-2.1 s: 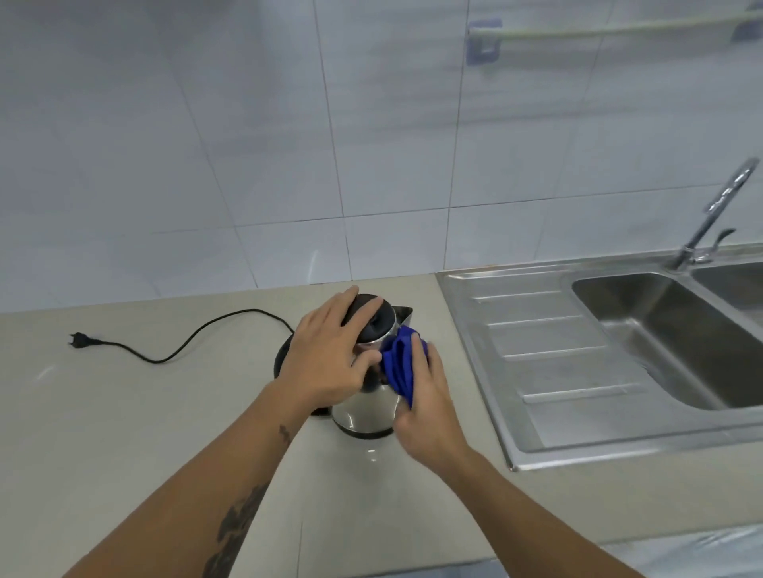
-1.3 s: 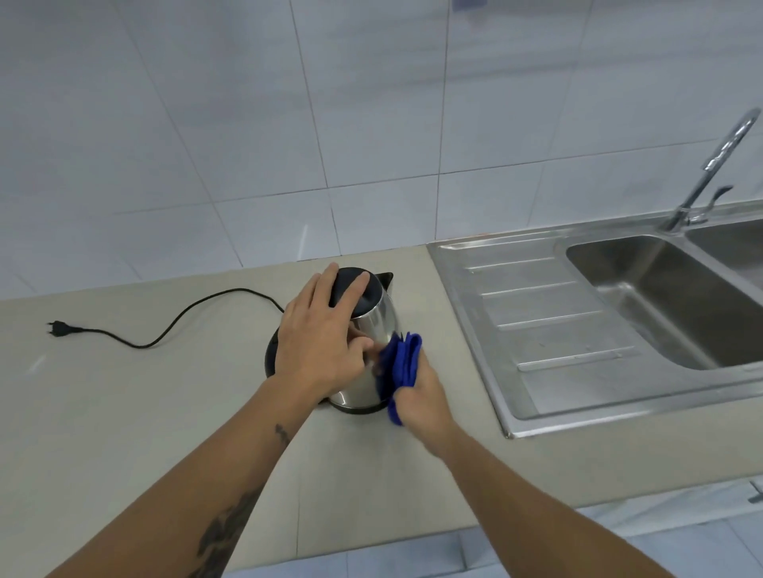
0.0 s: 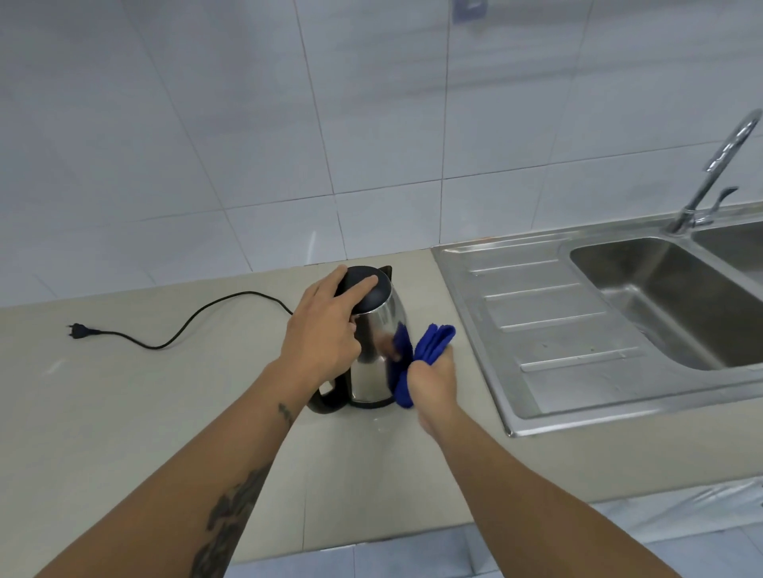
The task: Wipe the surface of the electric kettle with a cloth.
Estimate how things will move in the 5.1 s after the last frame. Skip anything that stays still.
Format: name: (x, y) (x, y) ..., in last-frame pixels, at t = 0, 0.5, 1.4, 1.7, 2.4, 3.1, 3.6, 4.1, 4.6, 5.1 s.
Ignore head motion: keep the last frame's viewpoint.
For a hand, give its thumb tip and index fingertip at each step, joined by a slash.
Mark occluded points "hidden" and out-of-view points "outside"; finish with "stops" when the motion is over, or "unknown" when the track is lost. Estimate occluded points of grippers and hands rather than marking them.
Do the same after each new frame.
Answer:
stainless steel electric kettle: (370, 341) (376, 354) (376, 348) (378, 346) (405, 342) (379, 352) (362, 361) (360, 365) (360, 360) (359, 358)
blue cloth: (427, 354) (430, 343) (433, 353) (443, 355) (426, 346) (392, 316) (396, 335) (408, 378) (393, 397) (386, 397)
left hand: (345, 321)/(370, 272) (325, 325)/(377, 282) (372, 319)/(381, 282) (409, 310)/(377, 285) (405, 334)/(392, 291) (368, 354)/(356, 281) (355, 354)/(343, 284) (366, 355)/(342, 288) (372, 351)/(345, 286) (370, 347)/(347, 282)
right hand: (414, 380)/(425, 346) (435, 370)/(413, 343) (443, 375)/(413, 334) (456, 372)/(430, 351) (432, 377)/(409, 332) (413, 352)/(395, 288) (417, 369)/(390, 310) (413, 407)/(394, 366) (382, 435)/(391, 390) (356, 452)/(404, 378)

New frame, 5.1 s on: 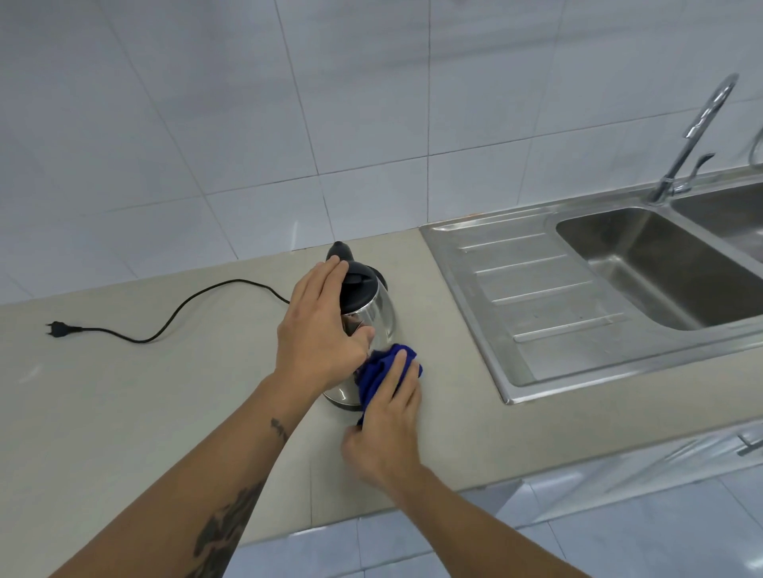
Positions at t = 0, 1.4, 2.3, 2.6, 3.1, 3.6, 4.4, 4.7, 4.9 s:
stainless steel electric kettle: (358, 336) (350, 341) (349, 331) (348, 330) (336, 334) (326, 341) (325, 347) stops
blue cloth: (385, 374) (384, 319) (378, 336) (371, 338) (371, 345) (376, 347) (365, 365) (361, 315) (356, 304)
left hand: (368, 324)/(341, 260) (353, 303)/(332, 256) (338, 324)/(320, 259) (342, 322)/(324, 256) (339, 319)/(322, 260) (325, 323)/(320, 268) (335, 317)/(322, 268) (325, 316)/(320, 264) (320, 322)/(320, 266)
right hand: (359, 429)/(402, 354) (398, 351)/(386, 290) (396, 367)/(379, 308) (383, 376)/(375, 309) (370, 387)/(382, 323) (368, 384)/(365, 345) (361, 399)/(357, 364) (374, 347)/(350, 300) (371, 333)/(352, 285)

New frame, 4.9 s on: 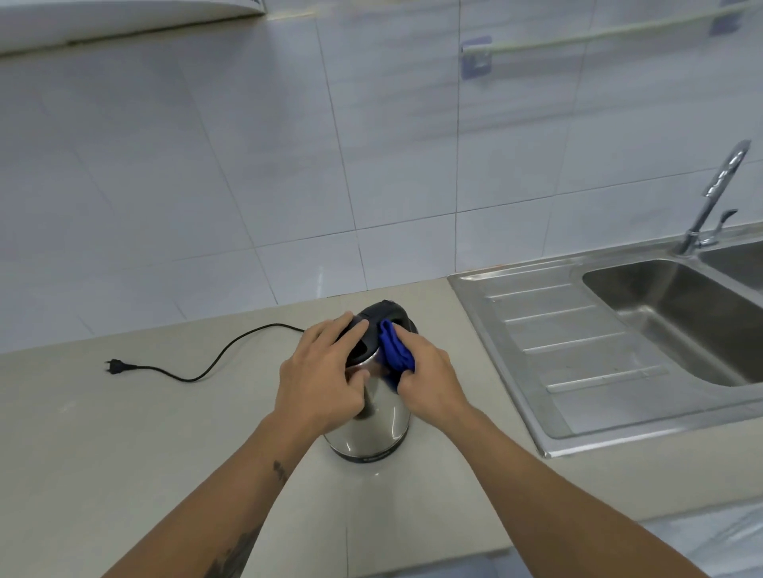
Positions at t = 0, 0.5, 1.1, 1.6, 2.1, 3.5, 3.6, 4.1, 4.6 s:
stainless steel electric kettle: (367, 390) (369, 387) (405, 385) (398, 384) (415, 385) (402, 369) (401, 367) (395, 363) (404, 363)
blue cloth: (395, 349) (399, 351) (449, 390) (439, 370) (466, 367) (448, 390) (443, 387) (437, 381) (519, 364)
left hand: (364, 365)/(365, 313) (354, 373)/(359, 321) (399, 357)/(400, 311) (376, 385)/(395, 314) (431, 381)/(412, 317) (377, 352)/(388, 305) (377, 354)/(387, 305) (349, 349)/(381, 298) (405, 336)/(427, 306)
right hand: (408, 377)/(390, 331) (416, 376)/(386, 342) (457, 423)/(433, 384) (453, 394)/(427, 350) (480, 392)/(446, 355) (448, 426)/(455, 367) (437, 421)/(448, 369) (411, 408)/(437, 379) (527, 391)/(512, 352)

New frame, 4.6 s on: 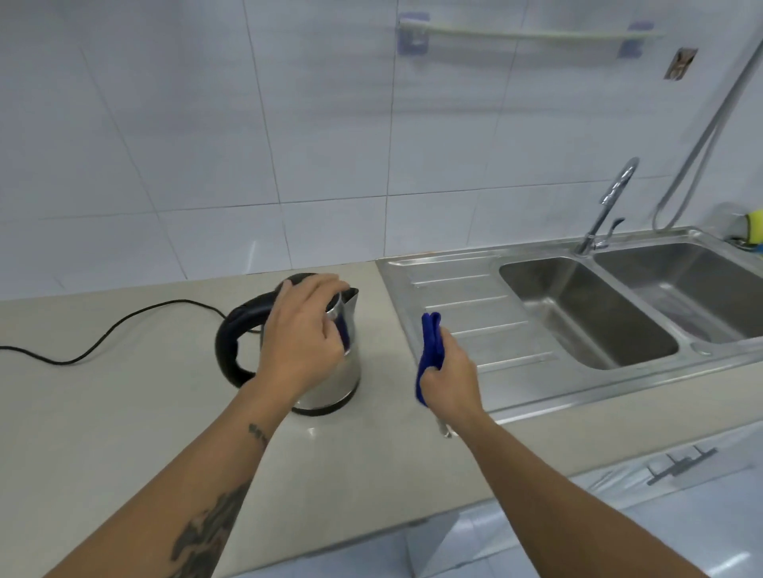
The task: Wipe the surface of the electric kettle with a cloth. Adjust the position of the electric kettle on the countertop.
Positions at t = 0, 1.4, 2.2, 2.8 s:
stainless steel electric kettle: (315, 348) (309, 347) (291, 272) (291, 273)
left hand: (318, 319)/(343, 289) (240, 365)/(236, 351) (222, 276)/(223, 263) (229, 283)/(228, 269)
right hand: (437, 376)/(427, 338) (338, 355)/(335, 322) (321, 279)/(321, 262) (312, 278)/(315, 258)

